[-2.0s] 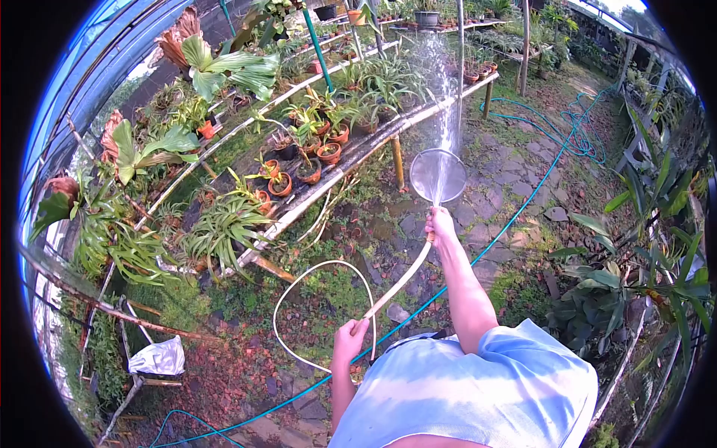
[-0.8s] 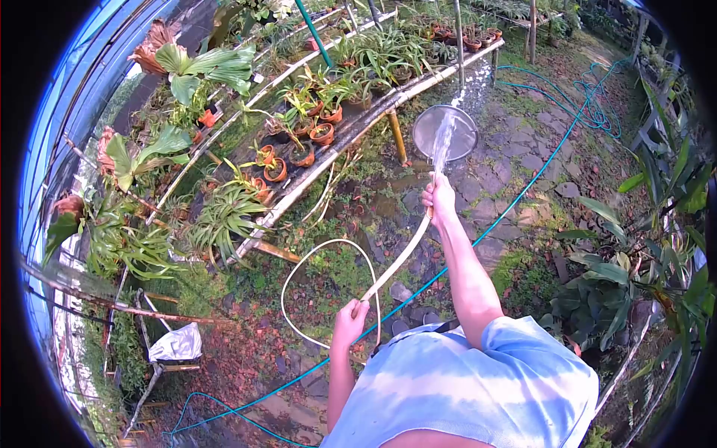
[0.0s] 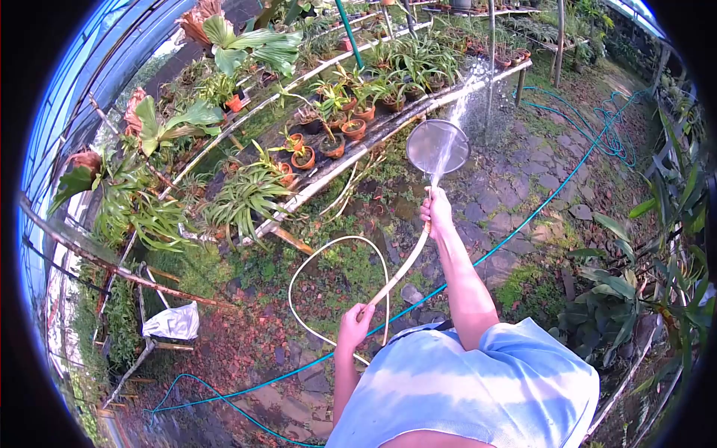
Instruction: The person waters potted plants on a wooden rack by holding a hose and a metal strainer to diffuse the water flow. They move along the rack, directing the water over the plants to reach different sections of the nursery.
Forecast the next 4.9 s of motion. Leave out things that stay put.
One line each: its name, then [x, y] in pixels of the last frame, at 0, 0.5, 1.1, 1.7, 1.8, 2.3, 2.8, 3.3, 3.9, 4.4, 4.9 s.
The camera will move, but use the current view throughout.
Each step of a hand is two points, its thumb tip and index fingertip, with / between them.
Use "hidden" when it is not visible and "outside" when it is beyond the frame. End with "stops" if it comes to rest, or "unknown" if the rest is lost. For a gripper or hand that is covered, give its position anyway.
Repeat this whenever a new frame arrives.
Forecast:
round metal mesh strainer: [438, 148] [371, 172] [349, 194] [355, 150] [370, 134] [413, 108] [424, 116] [433, 112] [408, 102] [402, 108] [405, 107]
cream garden hose: [404, 268] [366, 297] [346, 316] [354, 278] [363, 262] [411, 212] [407, 182] [402, 172] [397, 170] [404, 179] [404, 183]
left hand: [372, 307]/[369, 312] [340, 331]/[339, 335] [323, 349]/[323, 352] [328, 327]/[330, 337] [337, 316]/[337, 327] [400, 240]/[405, 244] [414, 192]/[403, 189] [398, 180]/[403, 183] [396, 181]/[402, 188] [408, 194]/[405, 197] [408, 191]/[410, 192]
right hand: [434, 189]/[428, 191] [382, 214]/[375, 216] [356, 234]/[353, 235] [365, 183]/[362, 186] [380, 167]/[377, 172] [418, 145]/[408, 147] [418, 157]/[406, 157] [415, 152]/[406, 149] [411, 146]/[397, 146] [412, 150]/[398, 154] [405, 153]/[404, 156]

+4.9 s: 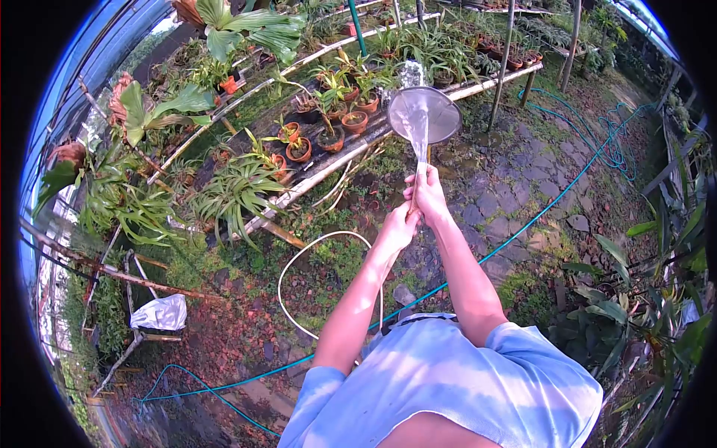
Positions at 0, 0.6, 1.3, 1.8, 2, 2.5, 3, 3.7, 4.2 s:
round metal mesh strainer: [423, 114] [448, 123] [452, 117] [447, 121] [448, 126] [433, 127] [419, 106] [397, 116] [378, 128]
cream garden hose: [416, 202] [426, 229] [426, 233] [430, 235] [432, 236] [418, 241] [389, 251] [370, 266] [362, 281]
left hand: [419, 212]/[421, 211] [429, 239]/[431, 245] [415, 264]/[416, 264] [422, 269]/[423, 268] [424, 271]/[424, 269] [411, 277]/[410, 272] [364, 321]/[363, 325] [342, 331]/[341, 338] [333, 342]/[332, 344]
right hand: [420, 168]/[417, 170] [444, 169]/[439, 171] [448, 162]/[440, 160] [446, 163]/[443, 164] [447, 165]/[445, 166] [433, 164]/[429, 166] [419, 139]/[414, 142] [402, 153]/[396, 153] [385, 167]/[380, 169]

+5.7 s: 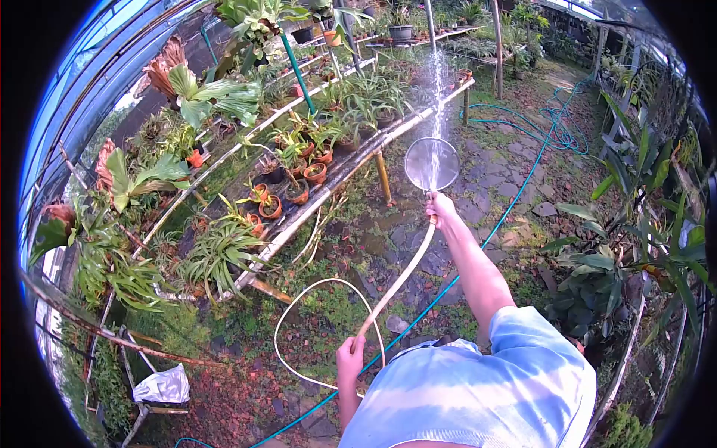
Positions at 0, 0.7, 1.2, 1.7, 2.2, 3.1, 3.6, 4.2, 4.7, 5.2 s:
round metal mesh strainer: [431, 165] [436, 180] [420, 183] [430, 177] [418, 191] [371, 259] [360, 266] [337, 238] [337, 210] [327, 195]
cream garden hose: [399, 282] [413, 284] [416, 287] [416, 281] [410, 300] [381, 375] [370, 380] [358, 333] [359, 292] [349, 283]
left hand: [363, 338]/[362, 346] [378, 338]/[380, 345] [385, 339]/[385, 346] [381, 334]/[382, 344] [376, 355]/[379, 362] [358, 427]/[361, 430] [354, 433]/[357, 435] [348, 392]/[353, 396] [345, 343]/[349, 348] [334, 338]/[340, 343]
right hand: [432, 193]/[427, 194] [435, 206]/[432, 208] [428, 207]/[423, 209] [433, 204]/[430, 205] [423, 219]/[418, 219] [380, 287]/[378, 290] [370, 291]/[366, 293] [348, 257]/[347, 258] [350, 227]/[349, 228] [339, 213]/[338, 216]

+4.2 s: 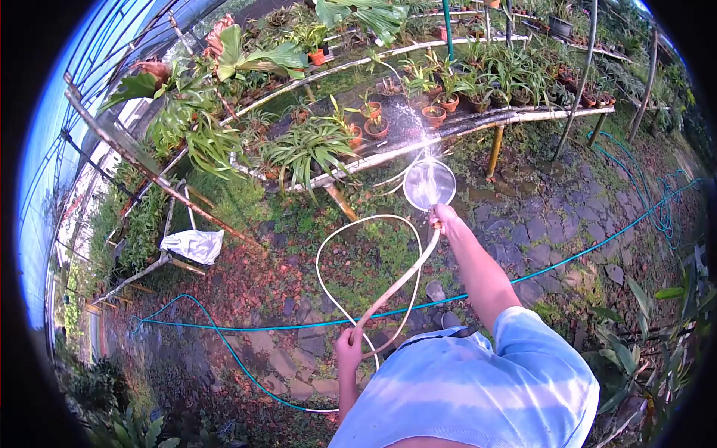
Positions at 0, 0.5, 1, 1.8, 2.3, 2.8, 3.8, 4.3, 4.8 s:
round metal mesh strainer: [429, 185] [441, 159] [439, 141] [421, 132] [442, 129] [466, 123] [488, 114] [432, 120] [403, 131]
cream garden hose: [401, 282] [424, 245] [419, 232] [398, 226] [411, 224] [450, 215] [461, 210] [420, 227] [409, 234]
left hand: [359, 330]/[361, 336] [385, 285]/[385, 292] [378, 275]/[380, 282] [354, 272]/[355, 281] [367, 268]/[366, 277] [412, 261]/[410, 271] [421, 256]/[420, 267] [386, 284]/[387, 293] [383, 280]/[384, 287]
right hand: [431, 207]/[430, 208] [447, 181]/[445, 181] [442, 163]/[440, 165] [425, 155]/[424, 157] [443, 152]/[441, 153] [471, 145]/[469, 148] [488, 139]/[484, 140] [438, 147]/[434, 149] [412, 158]/[409, 163]

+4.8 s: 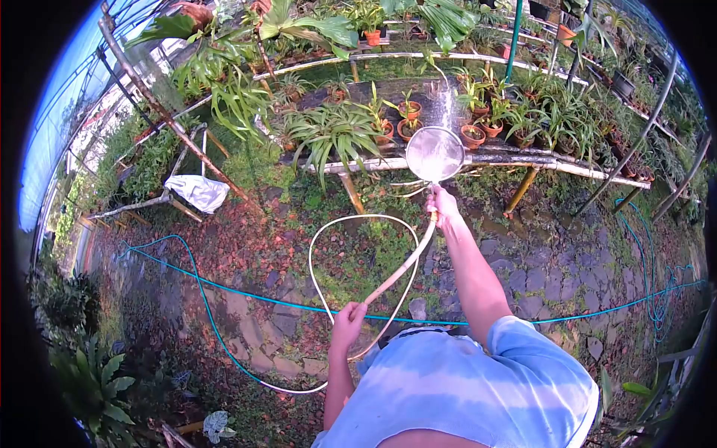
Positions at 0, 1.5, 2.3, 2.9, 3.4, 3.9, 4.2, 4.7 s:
round metal mesh strainer: [435, 153] [334, 217] [311, 209] [312, 204] [291, 186] [291, 182] [303, 184] [312, 178]
cream garden hose: [404, 268] [349, 307] [337, 304] [336, 295] [302, 283] [295, 272] [304, 270] [310, 268]
left hand: [363, 307]/[363, 312] [337, 332]/[330, 346] [321, 338]/[320, 346] [318, 334]/[316, 344] [285, 316]/[286, 324] [275, 303]/[275, 312] [281, 300]/[280, 309] [287, 299]/[287, 306]
right hand: [434, 186]/[430, 190] [346, 244]/[343, 247] [327, 236]/[324, 241] [326, 232]/[324, 236] [303, 215]/[301, 217] [299, 211]/[296, 212] [312, 210]/[309, 213] [319, 205]/[316, 208]

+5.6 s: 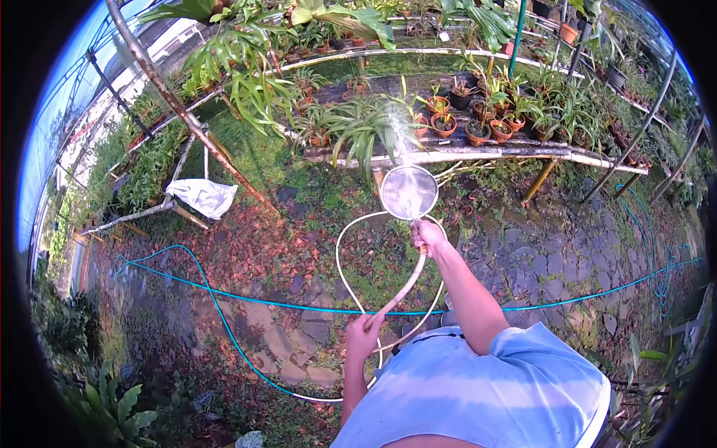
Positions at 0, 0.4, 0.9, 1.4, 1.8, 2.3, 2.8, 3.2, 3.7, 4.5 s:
round metal mesh strainer: [409, 193] [432, 202] [449, 208] [471, 186] [449, 183] [496, 174] [528, 178] [520, 184] [496, 185] [474, 173]
cream garden hose: [406, 290] [421, 292] [458, 305] [490, 288] [480, 271] [501, 263] [540, 266] [532, 267] [512, 269] [511, 261]
left hand: [381, 317]/[377, 323] [399, 320]/[392, 325] [442, 337]/[431, 344] [479, 323]/[470, 333] [470, 303]/[462, 314] [485, 294]/[473, 301] [534, 296]/[522, 311] [529, 299]/[518, 314] [502, 304]/[491, 321] [508, 300]/[500, 318]
right hand: [414, 222]/[411, 225] [434, 231]/[430, 233] [456, 238]/[453, 242] [481, 220]/[477, 222] [465, 209]/[462, 212] [503, 199]/[502, 202] [534, 203]/[534, 206] [525, 207]/[525, 209] [504, 208]/[503, 211] [488, 197]/[487, 200]

